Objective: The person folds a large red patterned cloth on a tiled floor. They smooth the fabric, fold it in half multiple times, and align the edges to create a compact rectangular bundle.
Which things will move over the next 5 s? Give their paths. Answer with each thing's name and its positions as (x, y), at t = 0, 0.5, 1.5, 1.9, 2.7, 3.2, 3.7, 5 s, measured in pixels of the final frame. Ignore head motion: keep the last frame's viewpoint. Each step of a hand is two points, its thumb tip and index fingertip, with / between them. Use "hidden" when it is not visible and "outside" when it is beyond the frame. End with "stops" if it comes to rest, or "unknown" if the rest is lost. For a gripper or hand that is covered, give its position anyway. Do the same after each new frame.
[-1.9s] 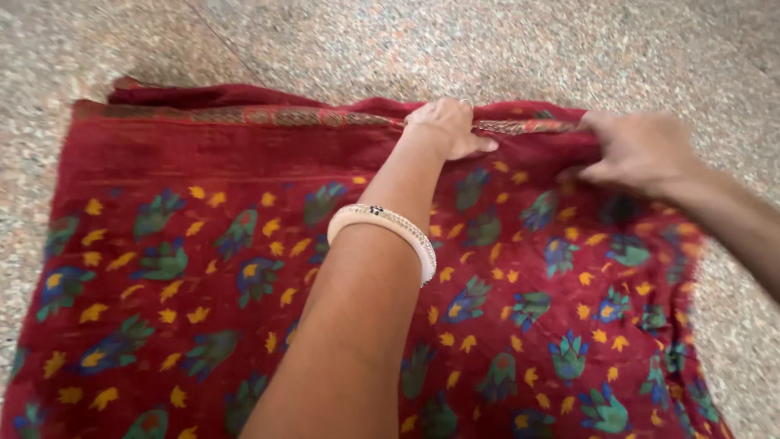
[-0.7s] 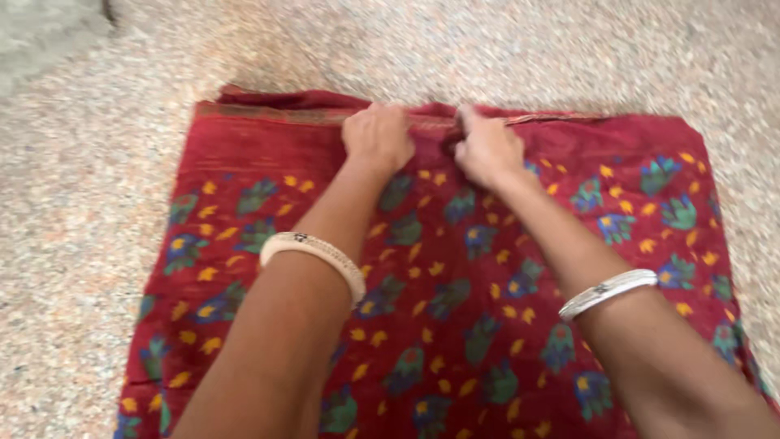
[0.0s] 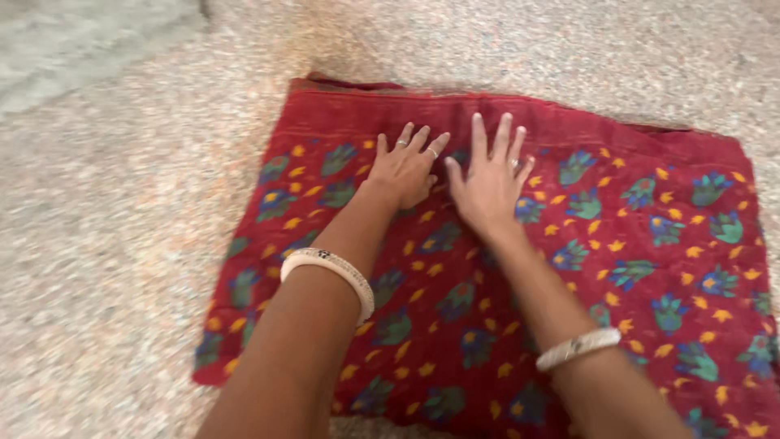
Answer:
red patterned cloth: (494, 268) (513, 248) (487, 255) (479, 258) (481, 255) (494, 246) (475, 250) (532, 276)
left hand: (427, 180)/(443, 133) (315, 208)/(265, 156) (240, 287)/(227, 259) (204, 319)/(200, 283) (196, 258)/(185, 253) (268, 235)/(244, 228) (303, 226)/(288, 204) (522, 224)/(504, 157)
right hand: (444, 169)/(471, 124) (335, 204)/(355, 162) (256, 266)/(274, 238) (243, 335)/(261, 296) (235, 280)/(252, 253) (269, 252)/(268, 200) (265, 190)/(271, 146) (473, 118)/(438, 59)

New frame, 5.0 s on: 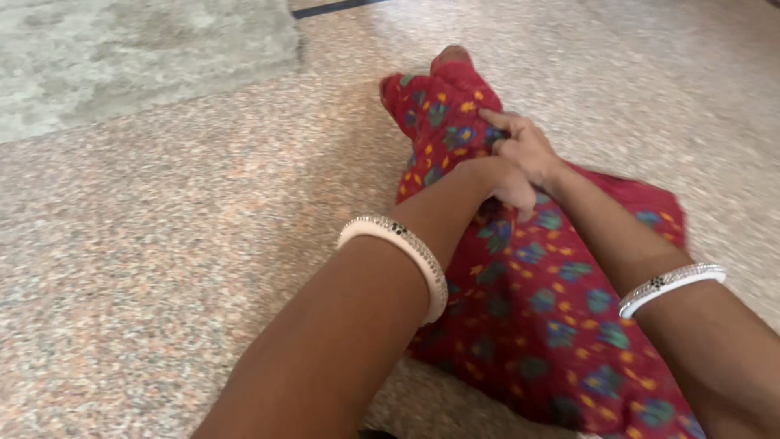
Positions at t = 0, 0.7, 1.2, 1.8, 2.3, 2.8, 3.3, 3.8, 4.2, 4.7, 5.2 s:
red patterned cloth: (536, 262) (557, 233) (581, 255) (594, 274) (593, 262) (608, 268) (616, 273) (581, 293) (586, 291) (602, 285) (597, 283)
left hand: (531, 216)/(520, 178) (719, 307)/(655, 223) (753, 370)/(679, 273) (717, 345)/(706, 316) (700, 351)/(687, 301) (778, 382)/(752, 317) (659, 310)/(667, 261) (530, 174)/(512, 152) (519, 177)/(504, 172) (552, 118)/(547, 134) (557, 143)/(545, 139)
right hand: (501, 148)/(480, 110) (682, 221)/(674, 182) (712, 269)/(707, 234) (703, 305)/(743, 271) (701, 344)/(720, 377) (776, 402)/(779, 403) (733, 353)/(712, 333) (606, 204)/(606, 178) (590, 204)/(598, 153) (623, 182)/(619, 167) (664, 183)/(713, 177)

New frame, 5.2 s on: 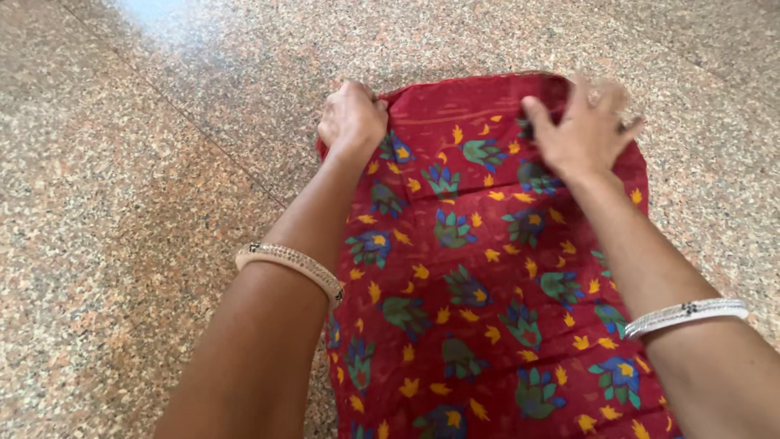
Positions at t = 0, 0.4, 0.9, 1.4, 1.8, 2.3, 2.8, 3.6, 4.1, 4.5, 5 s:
red patterned cloth: (494, 268) (499, 266) (476, 284) (482, 284) (484, 292) (495, 291) (504, 299) (492, 305) (483, 293) (492, 272) (519, 293)
left hand: (382, 103)/(365, 102) (428, 103)/(401, 57) (497, 165)/(476, 117) (492, 185)/(488, 122) (469, 267)/(485, 209) (388, 306)/(452, 300) (321, 393)/(420, 321) (340, 406)/(400, 324) (334, 402)/(396, 323) (375, 343)/(385, 281) (321, 309)/(332, 279)
right hand: (527, 110)/(577, 81) (591, 118)/(618, 89) (541, 139)/(546, 134) (532, 152)/(550, 107) (511, 248)/(517, 193) (599, 327)/(545, 297) (652, 347)/(577, 315) (650, 371)/(580, 326) (606, 338)/(565, 317) (603, 297)/(578, 283) (674, 283)/(633, 248)

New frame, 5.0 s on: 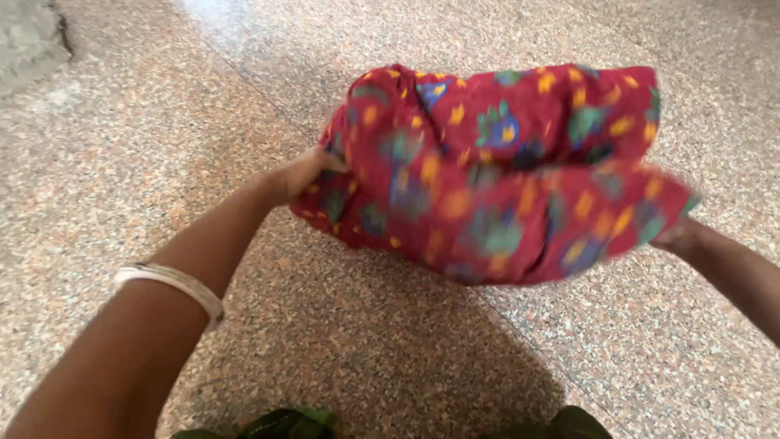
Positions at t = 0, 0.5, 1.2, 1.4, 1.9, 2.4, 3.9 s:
red patterned cloth: (487, 177) (459, 206) (453, 192) (454, 195) (462, 207) (448, 188) (456, 228)
left hand: (351, 165)/(359, 162) (345, 163)/(325, 145) (373, 118)/(348, 115) (358, 127)/(340, 128) (370, 133)/(345, 122) (526, 152)/(514, 101) (429, 170)/(407, 141)
right hand: (596, 176)/(576, 160) (563, 188)/(551, 203) (523, 107)/(545, 110) (527, 109)/(535, 117) (518, 114)/(537, 123) (576, 107)/(600, 113) (464, 172)/(476, 138)

